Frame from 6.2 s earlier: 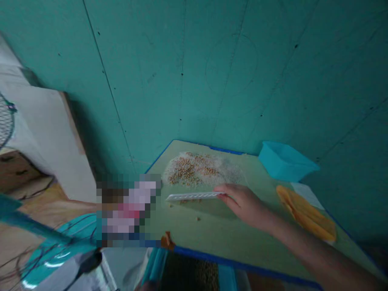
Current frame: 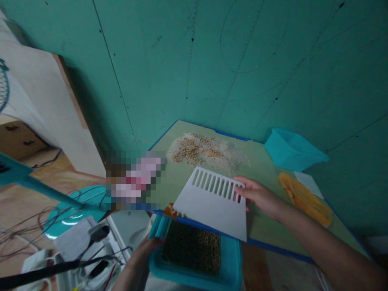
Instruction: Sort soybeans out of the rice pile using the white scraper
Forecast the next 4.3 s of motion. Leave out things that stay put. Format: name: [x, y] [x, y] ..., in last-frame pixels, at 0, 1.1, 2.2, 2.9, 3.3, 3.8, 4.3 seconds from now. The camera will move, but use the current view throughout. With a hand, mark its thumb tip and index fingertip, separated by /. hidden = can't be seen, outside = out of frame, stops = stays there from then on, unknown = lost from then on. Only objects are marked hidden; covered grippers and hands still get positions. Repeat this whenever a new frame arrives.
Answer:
white slotted scraper: [213, 201] [206, 188] [227, 153] [210, 150] [198, 152] [210, 160] [207, 175]
teal plastic tub of beans: [194, 252] [162, 253] [173, 250] [174, 253] [174, 255] [180, 254] [182, 255]
left hand: [160, 236]/[167, 228] [128, 239]/[134, 232] [144, 233]/[151, 227] unknown
right hand: [231, 187]/[229, 188] [222, 172]/[221, 172] [242, 157]/[245, 151] [226, 152]/[226, 146] [213, 150]/[212, 145] [228, 159]/[228, 152] [228, 172]/[226, 164]

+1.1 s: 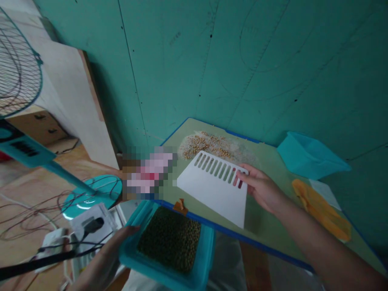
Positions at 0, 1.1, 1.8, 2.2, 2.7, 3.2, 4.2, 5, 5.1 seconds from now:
white slotted scraper: [216, 186] [239, 153] [222, 149] [209, 150] [221, 159] [217, 173] [264, 186] [244, 218] [245, 224]
teal plastic tub of beans: [169, 244] [180, 243] [180, 246] [180, 248] [186, 248] [188, 249] [196, 251] stops
left hand: [139, 227]/[144, 221] [154, 223]/[160, 218] unknown
right hand: [234, 171]/[232, 172] [255, 158]/[258, 152] [238, 152]/[239, 146] [225, 149]/[224, 143] [240, 159]/[241, 153] [240, 172]/[238, 164] [285, 184]/[285, 179] [269, 212]/[265, 209] [271, 215]/[266, 211]

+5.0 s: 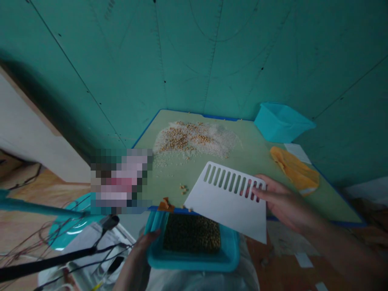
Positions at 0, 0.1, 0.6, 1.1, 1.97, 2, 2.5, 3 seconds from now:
white slotted scraper: [229, 199] [231, 204] [219, 172] [215, 177] [216, 176] [216, 176] [215, 183] [265, 155]
teal plastic tub of beans: [193, 239] [193, 241] [188, 238] [183, 236] [183, 236] [182, 236] [180, 236] [184, 235]
left hand: [160, 230]/[163, 222] [161, 230]/[165, 223] [155, 231]/[159, 224] [151, 229]/[155, 220] [152, 229]/[156, 219] [152, 228]/[156, 219] [150, 229]/[152, 219] [154, 229]/[156, 217]
right hand: [250, 188]/[247, 184] [251, 190]/[248, 186] [239, 164]/[241, 160] [234, 168]/[235, 163] [235, 167]/[235, 163] [235, 167]/[235, 163] [236, 170]/[234, 166] [283, 152]/[287, 146]

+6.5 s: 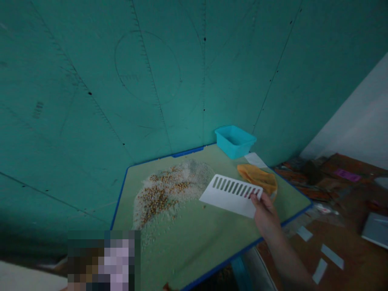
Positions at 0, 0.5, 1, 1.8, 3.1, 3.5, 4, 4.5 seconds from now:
white slotted scraper: [231, 195] [232, 196] [232, 198] [229, 208] [228, 216] [225, 234] [234, 217] [199, 258]

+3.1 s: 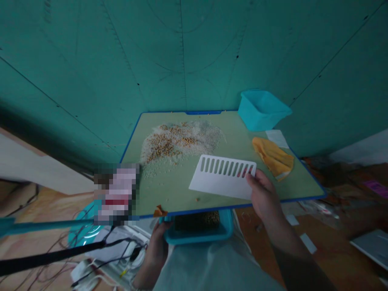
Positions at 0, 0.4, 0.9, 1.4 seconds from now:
white slotted scraper: [223, 176] [214, 188] [228, 178] [185, 195]
teal plastic tub of beans: [197, 226] [193, 228] [196, 234] [191, 241]
left hand: [173, 221]/[172, 213] [167, 222]/[166, 213] [167, 235]/[167, 220] [166, 241]/[166, 224]
right hand: [246, 175]/[242, 171] [237, 181]/[232, 178] [250, 182]/[248, 173] [200, 198]/[196, 192]

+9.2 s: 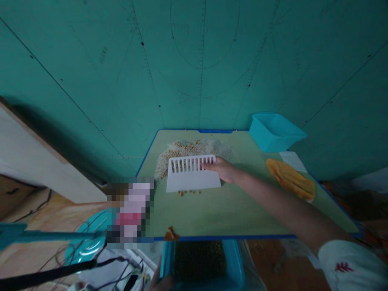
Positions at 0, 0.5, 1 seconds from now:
white slotted scraper: [193, 173] [192, 178] [194, 183]

